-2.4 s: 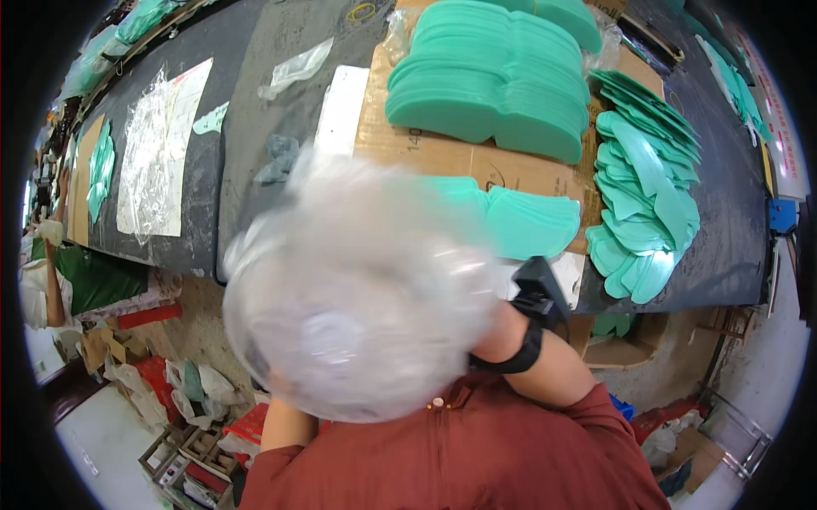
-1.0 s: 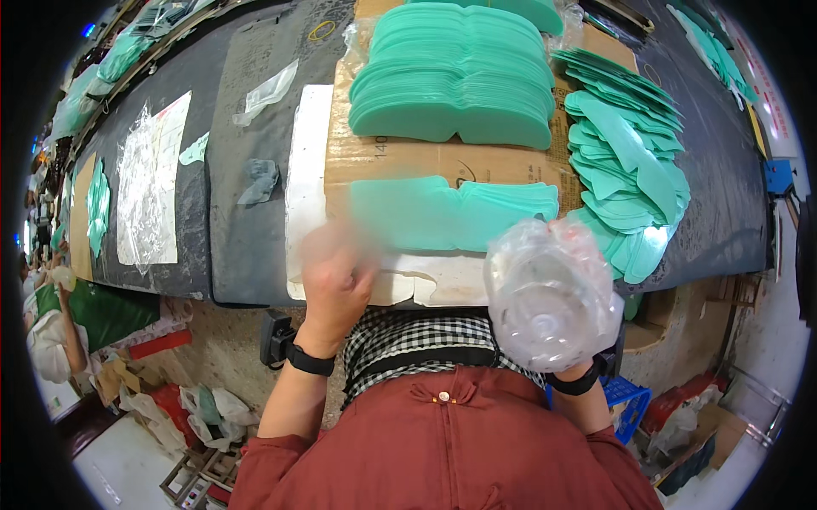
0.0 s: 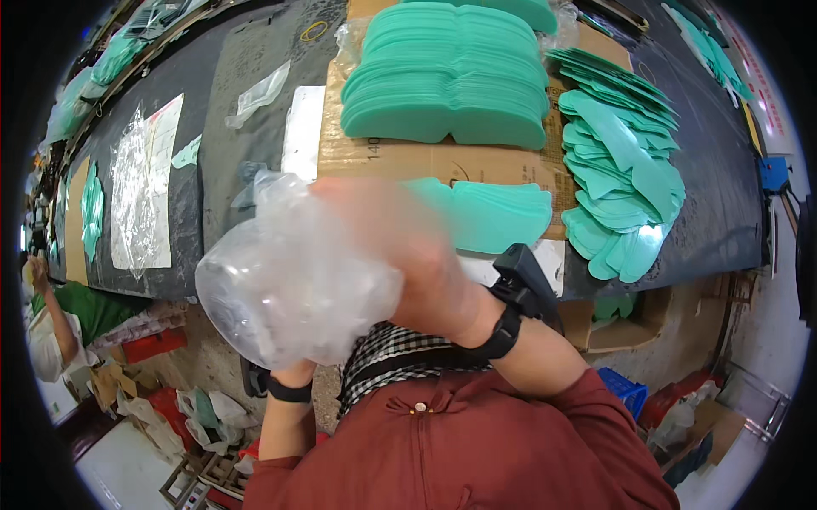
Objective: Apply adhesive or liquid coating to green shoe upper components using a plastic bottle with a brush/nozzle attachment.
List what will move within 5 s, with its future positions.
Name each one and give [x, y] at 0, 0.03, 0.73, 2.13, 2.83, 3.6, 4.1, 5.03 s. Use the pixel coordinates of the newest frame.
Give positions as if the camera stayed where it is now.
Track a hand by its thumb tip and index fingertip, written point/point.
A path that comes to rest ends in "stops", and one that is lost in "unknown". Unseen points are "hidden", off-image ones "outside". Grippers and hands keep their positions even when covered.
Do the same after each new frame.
clear plastic glue bottle wrapped in plastic film: [304, 274] [310, 276] [559, 312] [657, 256] [614, 233] [607, 227] [593, 235] [712, 287]
small stack of green shoe upper pieces: [470, 214] [470, 214] [470, 214] [472, 201] [468, 217] [452, 222] [437, 217] [480, 235]
left hand: [333, 287]/[329, 263] [337, 285]/[335, 261] [364, 246]/[368, 233] [440, 246]/[433, 172] [434, 246]/[434, 179] [415, 265]/[430, 224] [425, 263]/[431, 244] [436, 302]/[423, 263]
right hand: [334, 280]/[323, 216] [343, 277]/[333, 212] [517, 286]/[516, 242] [651, 274]/[668, 247] [594, 249]/[604, 220] [577, 241]/[607, 215] [603, 240]/[643, 225] [731, 314]/[733, 267]

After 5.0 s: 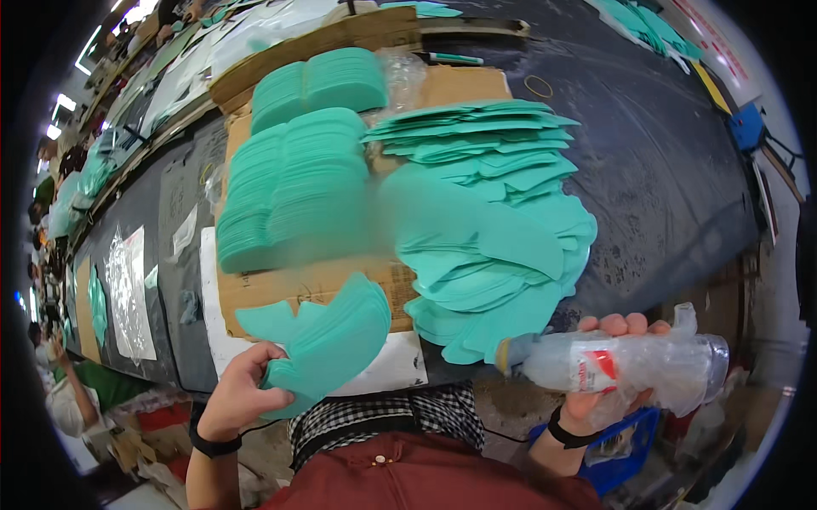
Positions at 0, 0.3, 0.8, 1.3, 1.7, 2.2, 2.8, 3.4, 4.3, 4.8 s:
clear plastic glue bottle wrapped in plastic film: [619, 365] [646, 363] [618, 367] [584, 348] [530, 286] hidden hidden [443, 378] [396, 345] [400, 343]
small stack of green shoe upper pieces: [319, 342] [448, 229] [505, 164] [487, 158] stops
left hand: [290, 393]/[285, 364] [393, 294]/[392, 244] [446, 161]/[450, 111] [234, 282]/[200, 251] [288, 272]/[233, 238] [340, 357]/[337, 326] [332, 378]/[329, 355] [286, 376]/[285, 354] [238, 322]/[257, 315] [226, 314]/[246, 310]
right hand: [653, 397]/[659, 329] [672, 394]/[679, 334] [640, 393]/[638, 327] [614, 384]/[609, 290] [545, 327]/[513, 304] [510, 318]/[473, 298] [496, 337]/[468, 288] [463, 424]/[463, 332] [404, 353]/[403, 303] [402, 354]/[405, 299]

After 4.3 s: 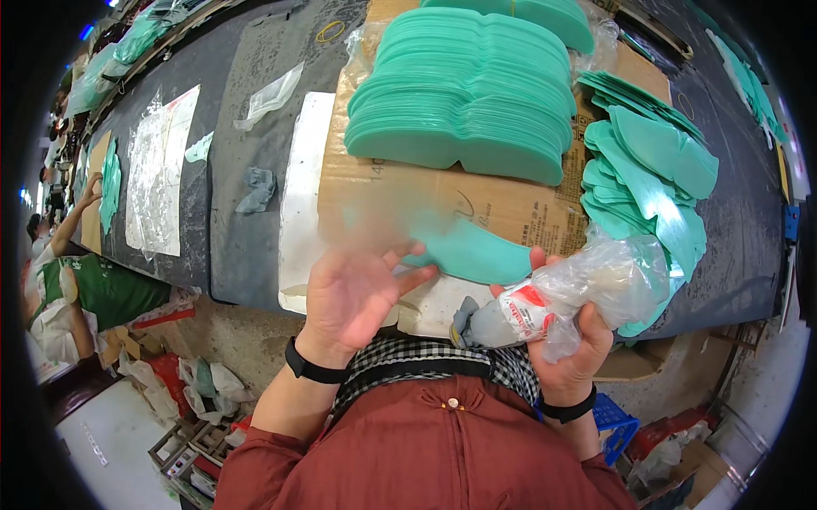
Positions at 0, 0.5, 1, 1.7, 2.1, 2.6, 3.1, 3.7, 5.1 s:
clear plastic glue bottle wrapped in plastic film: [568, 296] [575, 294] [619, 320] [653, 331] [577, 258] [385, 259] [457, 192] [569, 252] [620, 244]
green wing-shaped shoe upper piece: hidden hidden [457, 145] [441, 178] [437, 233] [445, 233] [453, 233] stops
left hand: [352, 228]/[386, 223] [336, 215]/[375, 213] [389, 167]/[386, 129] [337, 203]/[333, 180] [386, 249]/[387, 235] [320, 286]/[318, 270] [356, 268]/[371, 247] [338, 280]/[344, 257] [386, 238]/[377, 215]
right hand: [593, 308]/[573, 250] [597, 309]/[573, 247] [640, 344]/[632, 277] [684, 372]/[679, 271] [506, 275]/[563, 213] [364, 264]/[373, 231] [455, 225]/[460, 182] [524, 256]/[544, 230] [602, 255]/[623, 228]

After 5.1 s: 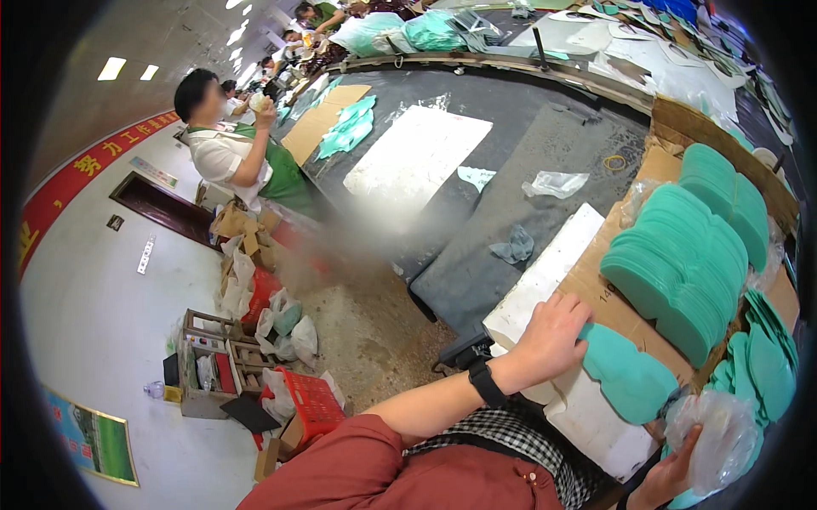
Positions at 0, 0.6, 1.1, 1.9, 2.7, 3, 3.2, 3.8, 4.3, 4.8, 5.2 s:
clear plastic glue bottle wrapped in plastic film: [709, 436] [699, 414] [698, 420] [697, 429] hidden hidden hidden [694, 416] [688, 408] [671, 409] [652, 410]
left hand: [580, 340]/[585, 321] [591, 338]/[593, 316] [572, 352]/[582, 329] [659, 463]/[677, 435] unknown
right hand: [694, 438]/[717, 425] [668, 412]/[698, 402] [669, 402]/[698, 390] [670, 406]/[698, 394] [671, 405]/[698, 393] [672, 412]/[699, 400] [687, 415]/[715, 400] [676, 410]/[703, 398] [680, 409]/[707, 397] [695, 424]/[709, 429] [676, 410]/[686, 403]

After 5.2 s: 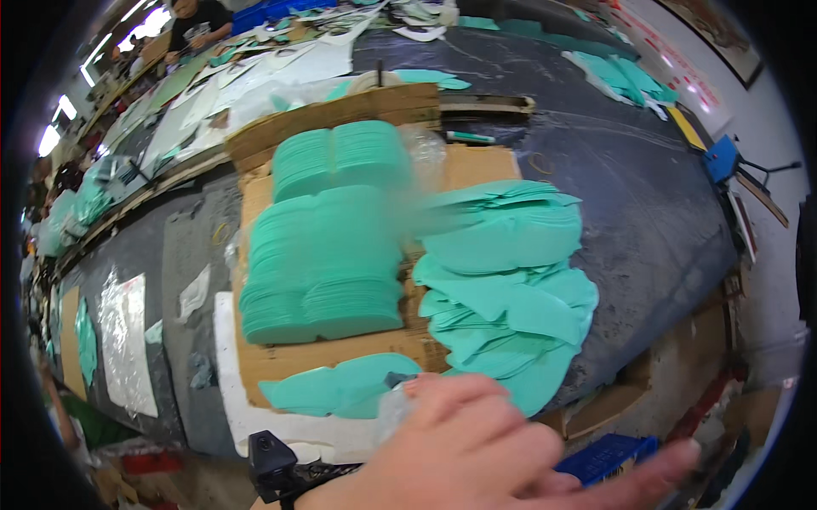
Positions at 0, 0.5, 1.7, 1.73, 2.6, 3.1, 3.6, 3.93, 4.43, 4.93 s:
clear plastic glue bottle wrapped in plastic film: [398, 403] [499, 394] [451, 371] [455, 369] [510, 337] [534, 346] [509, 349] [463, 367] [449, 369] [410, 403]
green wing-shaped shoe upper piece: [342, 386] [342, 386] [342, 386] [342, 386] [343, 396] [320, 398] [356, 394] [345, 393] stops
left hand: [561, 482]/[678, 460] [315, 420]/[291, 382] [332, 392]/[315, 366] [333, 392]/[316, 365] [317, 402]/[322, 383] [301, 410]/[303, 395] [316, 419]/[333, 413] [321, 431]/[329, 411] [325, 440]/[335, 407] outside
right hand: [422, 382]/[429, 365] [474, 401]/[480, 384] [456, 373]/[465, 357] [457, 372]/[465, 357] [527, 353]/[530, 346] [564, 362]/[571, 362] [524, 370]/[536, 358] [454, 384]/[473, 355] [425, 393]/[451, 344] [373, 483]/[368, 390]

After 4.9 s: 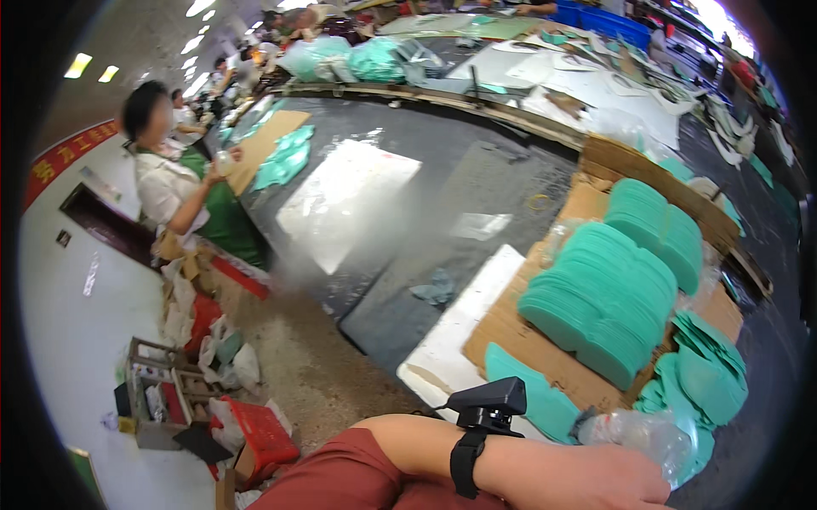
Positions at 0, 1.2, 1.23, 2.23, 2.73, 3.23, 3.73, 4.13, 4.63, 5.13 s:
clear plastic glue bottle wrapped in plastic film: [638, 437] [621, 446] [622, 447] [545, 396] [460, 389] [578, 427] [591, 471] [492, 397] [564, 445] [569, 477]
left hand: outside [534, 439]/[566, 424] [522, 425]/[546, 416] [448, 422]/[470, 415] [427, 386]/[445, 380] [430, 376]/[456, 368] [413, 353]/[426, 343] [461, 362]/[473, 350] [428, 317]/[440, 300] [463, 303]/[468, 284]
right hand: [551, 479]/[612, 411] [578, 482]/[617, 440] [581, 485]/[619, 439] [506, 397]/[535, 368] [476, 393]/[501, 359] [530, 425]/[564, 393] [558, 454]/[583, 433] [497, 406]/[535, 374] [531, 419]/[571, 395] [534, 457]/[560, 428]

